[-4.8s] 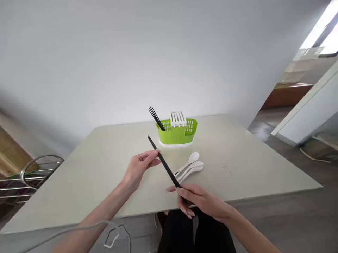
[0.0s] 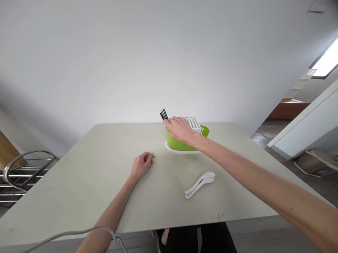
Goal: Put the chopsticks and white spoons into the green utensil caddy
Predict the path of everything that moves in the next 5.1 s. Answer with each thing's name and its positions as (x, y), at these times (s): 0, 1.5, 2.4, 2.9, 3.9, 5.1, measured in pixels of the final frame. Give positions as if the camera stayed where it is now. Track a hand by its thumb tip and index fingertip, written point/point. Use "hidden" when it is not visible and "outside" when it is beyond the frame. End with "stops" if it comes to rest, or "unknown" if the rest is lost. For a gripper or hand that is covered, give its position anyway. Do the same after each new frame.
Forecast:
white soup spoon: (200, 181) (199, 173) (180, 129) (172, 129) (170, 127) (170, 127)
white soup spoon: (201, 186) (201, 186) (201, 186) (201, 186) (204, 186) (178, 129)
right hand: (171, 126)/(166, 125) (213, 167)/(211, 170) (186, 123)/(187, 124) (173, 132)/(172, 128) (218, 191)/(213, 183) (175, 135)/(177, 129)

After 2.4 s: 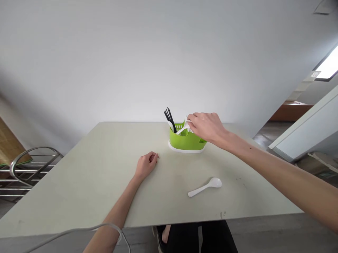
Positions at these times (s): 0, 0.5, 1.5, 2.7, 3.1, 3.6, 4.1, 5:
green utensil caddy: (187, 139) (187, 139) (187, 139) (187, 139) (187, 139) (187, 139) (192, 136) (216, 129)
white soup spoon: (184, 128) (175, 128) (207, 121) stops
white soup spoon: (206, 187) (206, 187) (204, 183) (182, 127) (196, 126) (216, 125) stops
right hand: (190, 121)/(191, 123) (177, 130)/(176, 126) (221, 189)/(216, 181) (178, 133)/(180, 127) (179, 139)/(179, 134) (195, 134)/(192, 123) (201, 137)/(196, 123) (228, 132)/(226, 118)

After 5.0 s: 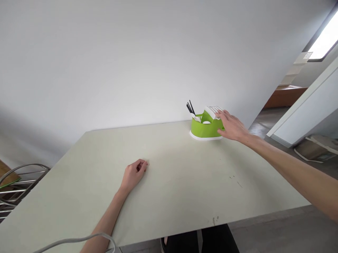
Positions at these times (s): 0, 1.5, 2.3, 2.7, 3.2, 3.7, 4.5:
green utensil caddy: (208, 126) (210, 127) (210, 127) (210, 127) (210, 127) (209, 128) (187, 137)
right hand: (219, 129)/(215, 114) (214, 160)/(213, 152) (214, 159)/(212, 151) (215, 156)/(215, 146) (219, 138)/(226, 127) (217, 139)/(220, 129) (196, 152)/(196, 140)

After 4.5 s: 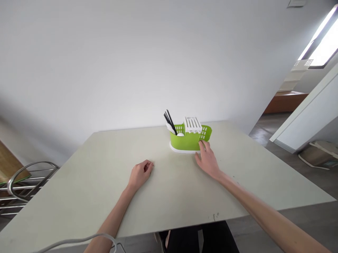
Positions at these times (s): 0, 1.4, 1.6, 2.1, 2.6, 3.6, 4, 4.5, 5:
green utensil caddy: (189, 138) (178, 145) stops
bunch of black chopsticks: (171, 123) (159, 129) (161, 128) (154, 116) (115, 151) (94, 187) (101, 188) stops
white soup spoon: (170, 129) (170, 129) (170, 129) (170, 129) (170, 129) (170, 129) (170, 129) (170, 129) (170, 139)
left hand: (152, 164)/(152, 169) (160, 118)/(157, 125) (160, 117)/(159, 124) (134, 100)/(139, 106) (103, 126)/(99, 130) (113, 161)/(106, 154) (102, 152)/(101, 152) (163, 147)/(158, 135) (169, 146)/(169, 144)
right hand: (197, 152)/(198, 141) (209, 167)/(208, 156) (209, 167)/(207, 157) (209, 168)/(205, 158) (209, 169)/(205, 160) (208, 172)/(205, 166) stops

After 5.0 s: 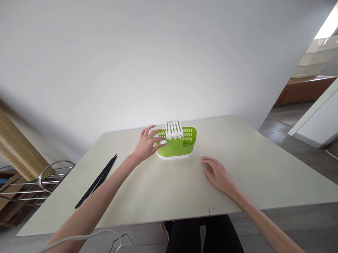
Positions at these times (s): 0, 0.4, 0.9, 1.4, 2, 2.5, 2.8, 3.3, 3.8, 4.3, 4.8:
white soup spoon: (157, 138) (157, 135) (111, 149) (113, 176) (117, 173) (121, 168) stops
white soup spoon: (156, 135) (156, 135) (156, 135) (156, 135) (156, 135) (156, 135) (156, 135) (156, 135) (156, 135) (156, 135) (163, 130)
white soup spoon: (163, 142) (163, 142) (163, 142) (163, 142) (163, 142) (162, 139) (155, 132) (131, 149) (122, 158) (128, 168) (128, 168)
left hand: (164, 144)/(165, 142) (154, 134)/(158, 133) (108, 136)/(109, 141) (119, 159)/(119, 164) (124, 159)/(123, 160) (165, 142)/(163, 139) (151, 125)/(149, 131) (130, 133)/(125, 139) (134, 159)/(130, 162) (139, 142)/(136, 147) (162, 137)/(160, 134)

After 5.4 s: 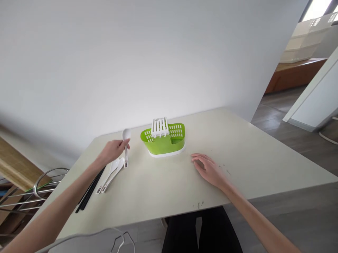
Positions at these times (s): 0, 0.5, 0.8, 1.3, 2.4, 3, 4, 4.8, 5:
green utensil caddy: (164, 140) (164, 140) (164, 140) (164, 140) (118, 141) (115, 142) stops
white soup spoon: (126, 146) (124, 174) (124, 175) (121, 176) stops
left hand: (130, 140)/(128, 150) (128, 168)/(119, 181) (127, 170)/(119, 181) (159, 139)/(157, 130) (112, 135)/(109, 129) (149, 189)/(150, 172) (142, 204)/(144, 186) stops
right hand: (197, 163)/(192, 163) (197, 164)/(193, 164) (197, 164)/(193, 164) (197, 164)/(193, 164) (196, 163)/(192, 165) (194, 169)/(191, 160) (197, 178)/(196, 164) stops

